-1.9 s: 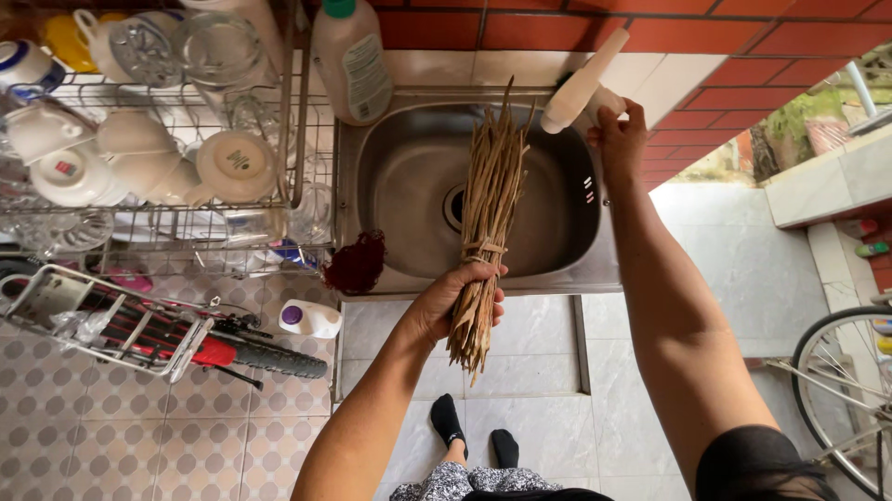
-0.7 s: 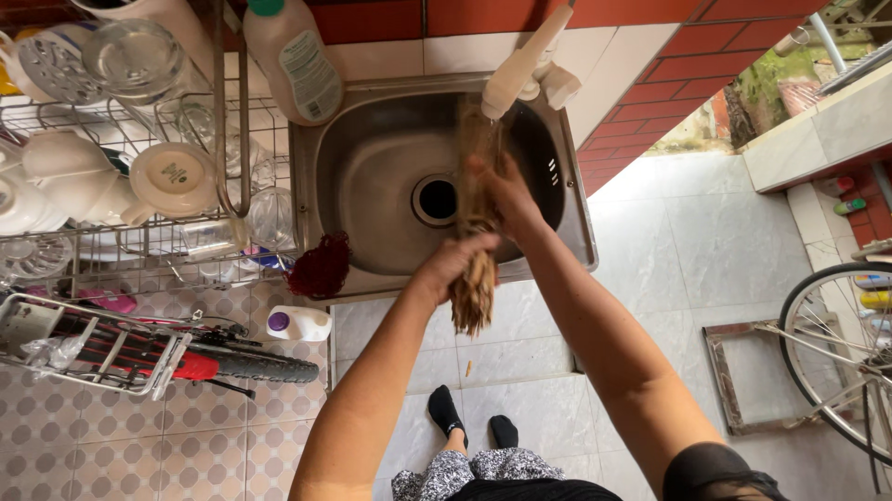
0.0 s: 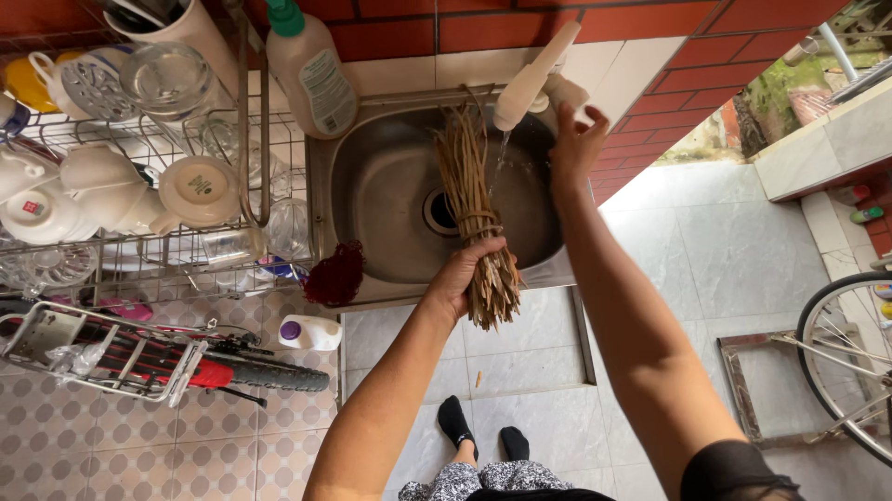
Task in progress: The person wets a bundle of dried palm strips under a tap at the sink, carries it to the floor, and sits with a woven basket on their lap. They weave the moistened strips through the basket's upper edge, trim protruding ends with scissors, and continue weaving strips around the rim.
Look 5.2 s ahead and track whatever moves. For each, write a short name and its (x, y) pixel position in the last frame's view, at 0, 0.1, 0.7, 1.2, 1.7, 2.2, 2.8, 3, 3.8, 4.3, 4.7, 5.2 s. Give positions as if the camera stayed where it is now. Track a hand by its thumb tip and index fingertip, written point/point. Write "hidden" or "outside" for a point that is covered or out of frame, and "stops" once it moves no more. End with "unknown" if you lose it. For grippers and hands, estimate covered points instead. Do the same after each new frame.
tied bundle of dried palm strips: (477, 216) (477, 214) (493, 229) (454, 213) (439, 185) (425, 174) (467, 235) (461, 256) (434, 288) (469, 314) (438, 383) (467, 394)
white plastic tap knob: (567, 95) (565, 96) (568, 97) (567, 97) (567, 97) (567, 97) (567, 97) (560, 94) (569, 103) (564, 155) hidden hidden
left hand: (501, 238)/(506, 248) (497, 238)/(502, 245) (513, 248)/(513, 261) (479, 220)/(485, 226) (458, 174)/(464, 177) (432, 148)/(450, 144) (488, 238)/(493, 242) (473, 269)/(480, 267) (455, 337)/(454, 296) (534, 406)/(443, 345) outside/(449, 476) outside
right hand: (561, 99)/(582, 106) (577, 86)/(584, 99) (572, 80)/(577, 83) (518, 140)/(526, 117) (482, 171)/(463, 171) (492, 172)/(472, 171) (518, 130)/(519, 109) (536, 115)/(579, 62) (569, 81)/(572, 81) (513, 387)/(477, 365) (477, 462)/(454, 430) (481, 412)/(487, 390)

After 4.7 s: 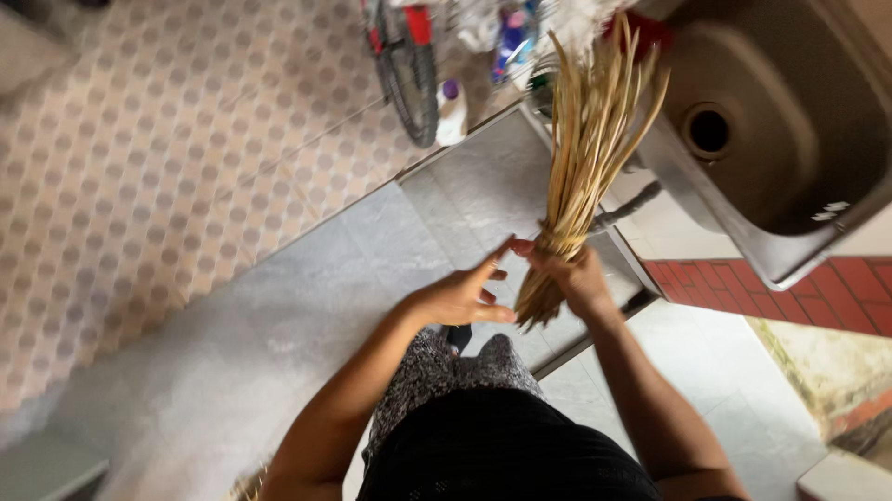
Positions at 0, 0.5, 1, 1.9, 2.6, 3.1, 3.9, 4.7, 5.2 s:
tied bundle of dried palm strips: (583, 181) (528, 245) (466, 187) (258, 226) (296, 434) outside outside outside outside
left hand: (513, 320)/(510, 231) (338, 365)/(332, 342) (336, 384)/(314, 351) (379, 495)/(351, 482) outside outside outside outside outside
right hand: (531, 251)/(535, 224) (521, 263)/(540, 260) (497, 242)/(514, 242) (322, 259)/(333, 250) (307, 455)/(316, 449) outside outside outside outside

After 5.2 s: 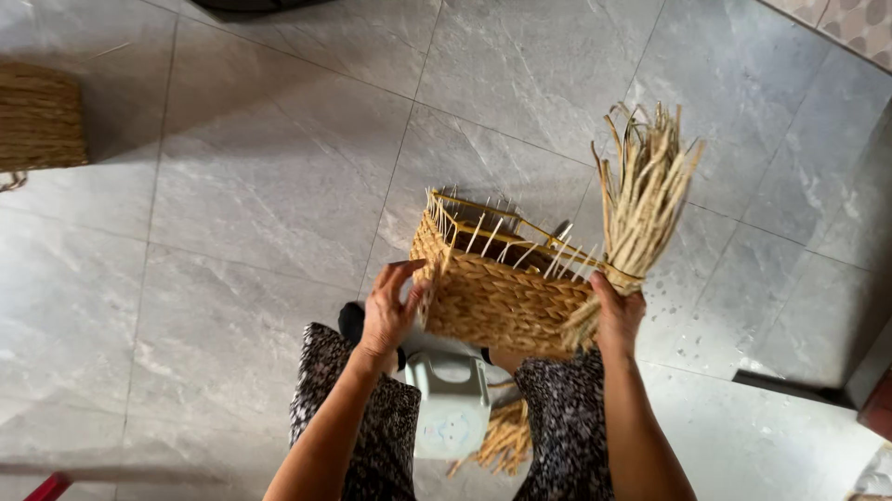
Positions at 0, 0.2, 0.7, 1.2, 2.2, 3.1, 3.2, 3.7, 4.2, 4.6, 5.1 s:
tied bundle of dried palm strips: (634, 234) (638, 232) (640, 227) (599, 289) (603, 271) stops
unfinished woven basket with yellow frame: (509, 285) (510, 284) (506, 297) (463, 340) (409, 318) (428, 327) (440, 327) (458, 380) stops
metal scissors: (557, 234) (557, 234) (557, 234) (557, 234) (557, 234) (549, 307) (548, 317) (541, 380) (496, 365) (492, 360) (524, 371)
left hand: (429, 280)/(422, 261) (447, 273)/(439, 247) (423, 273)/(424, 259) (379, 345)/(374, 332) (363, 374)/(356, 367) (368, 370)/(361, 358) (370, 371)/(363, 358) (385, 402)/(376, 388) (436, 359)/(431, 351) (432, 351)/(428, 346) (438, 354)/(441, 350)
right hand: (595, 268)/(607, 257) (600, 274)/(615, 263) (595, 278)/(606, 265) (558, 333)/(561, 315) (554, 284)/(554, 278) (569, 282)/(578, 259) (600, 296)/(613, 269) (535, 433)/(540, 386) (490, 414)/(493, 365) (495, 396)/(490, 364) (513, 415)/(519, 368)

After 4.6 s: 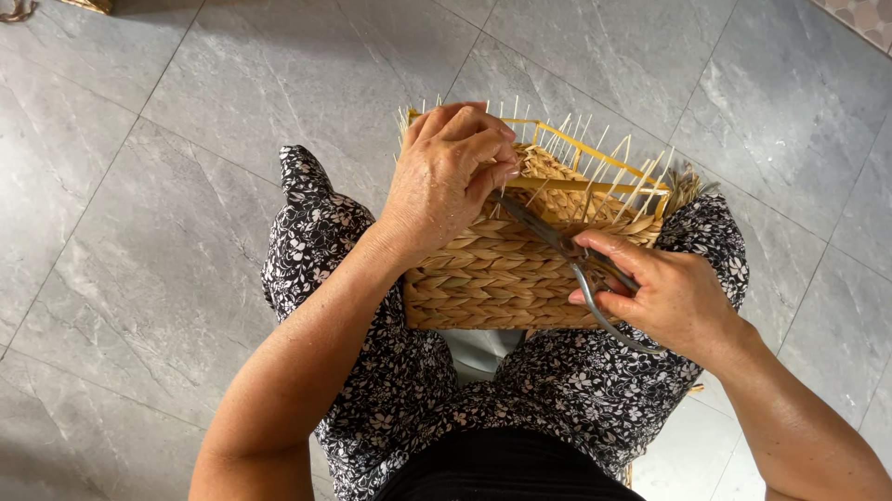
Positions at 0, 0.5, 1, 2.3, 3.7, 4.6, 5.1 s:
unfinished woven basket with yellow frame: (527, 237) (528, 234) (528, 232) (528, 232) (530, 231) (548, 221) (543, 214)
metal scissors: (574, 257) (623, 281) (600, 272) (634, 268) (651, 255) (704, 276) (534, 306)
left hand: (509, 171)/(505, 161) (524, 158)/(529, 155) (539, 191)/(528, 185) (587, 185)/(574, 182) (613, 186)/(605, 182) (455, 178)/(487, 169) (473, 268)/(493, 210)
right hand: (584, 298)/(584, 236) (613, 331)/(624, 260) (603, 315)/(601, 251) (626, 320)/(638, 252) (645, 306)/(663, 241) (682, 292)/(705, 251) (554, 305)/(548, 275)

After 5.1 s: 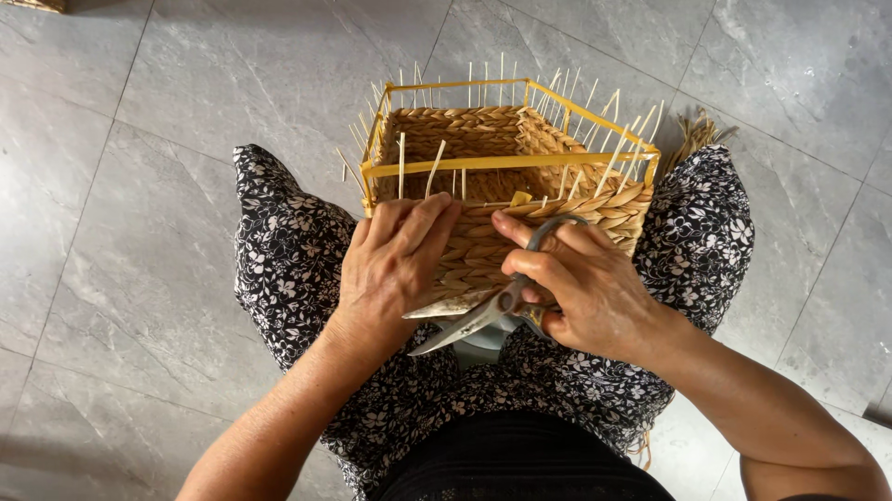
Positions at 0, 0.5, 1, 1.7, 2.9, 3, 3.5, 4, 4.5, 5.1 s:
tied bundle of dried palm strips: (695, 135) (695, 135) (695, 135) (695, 135) (684, 191) (704, 182) (725, 135) (697, 144) (637, 144) (637, 144)
unfinished woven basket with yellow frame: (505, 202) (487, 207) (488, 212) (484, 215) (472, 214) (477, 225) stops
metal scissors: (505, 299) (463, 289) (517, 293) (500, 272) (695, 242) (717, 246) (775, 290) (740, 277) (765, 263) (670, 239)
single dried palm strip: hidden hidden hidden hidden hidden hidden (855, 166) (819, 100) (566, 241) (527, 275)
left hand: (435, 265)/(447, 204) (420, 268)/(431, 211) (399, 257)/(434, 212) (401, 242)/(436, 215) (377, 187)/(386, 175) (404, 184)/(412, 169) (883, 95)/outside outside (586, 41)/(615, 27) (568, 228)/(573, 193)
right hand: (527, 295)/(512, 269) (505, 271)/(478, 256) (561, 288)/(542, 269) (544, 278)/(521, 248) (671, 232)/(694, 234) (688, 235)/(708, 237) (732, 284)/(778, 284) (708, 271)/(745, 271) (737, 268)/(764, 244) (624, 297)/(653, 209)

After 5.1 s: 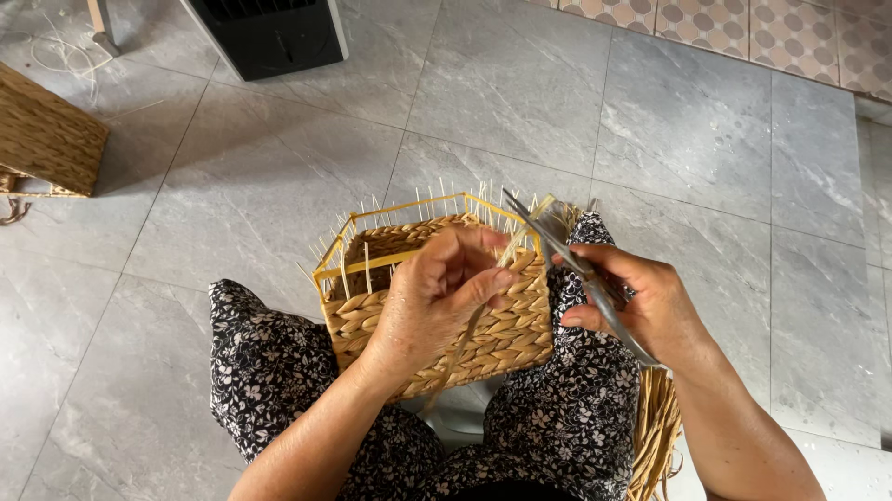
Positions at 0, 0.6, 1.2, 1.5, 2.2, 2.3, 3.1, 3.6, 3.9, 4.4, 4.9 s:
unfinished woven basket with yellow frame: (435, 295) (435, 295) (435, 295) (435, 295) (446, 293) stops
metal scissors: (583, 271) (662, 212) hidden hidden hidden hidden hidden hidden hidden hidden hidden
single dried palm strip: (477, 313) (451, 312) (423, 287) (494, 343) (517, 295) (516, 300) (524, 308) (513, 314) (516, 319) (511, 330) (519, 326)
left hand: (497, 271)/(496, 246) (464, 253)/(469, 248) (343, 264)/(334, 268) (425, 323)/(418, 310) (390, 337)/(387, 313) (391, 339)/(388, 320) (403, 302)/(394, 313) (398, 317)/(385, 327) (408, 320)/(412, 307) (414, 301)/(405, 302) (411, 313)/(414, 299)
right hand: (562, 323)/(566, 254) (633, 233)/(635, 227) (650, 247)/(644, 242) (499, 371)/(491, 335) (506, 294)/(508, 293) (507, 300)/(509, 295) (480, 310)/(480, 304) (463, 317)/(467, 314) (470, 315)/(477, 312) (448, 338)/(464, 305) (441, 313)/(448, 303)

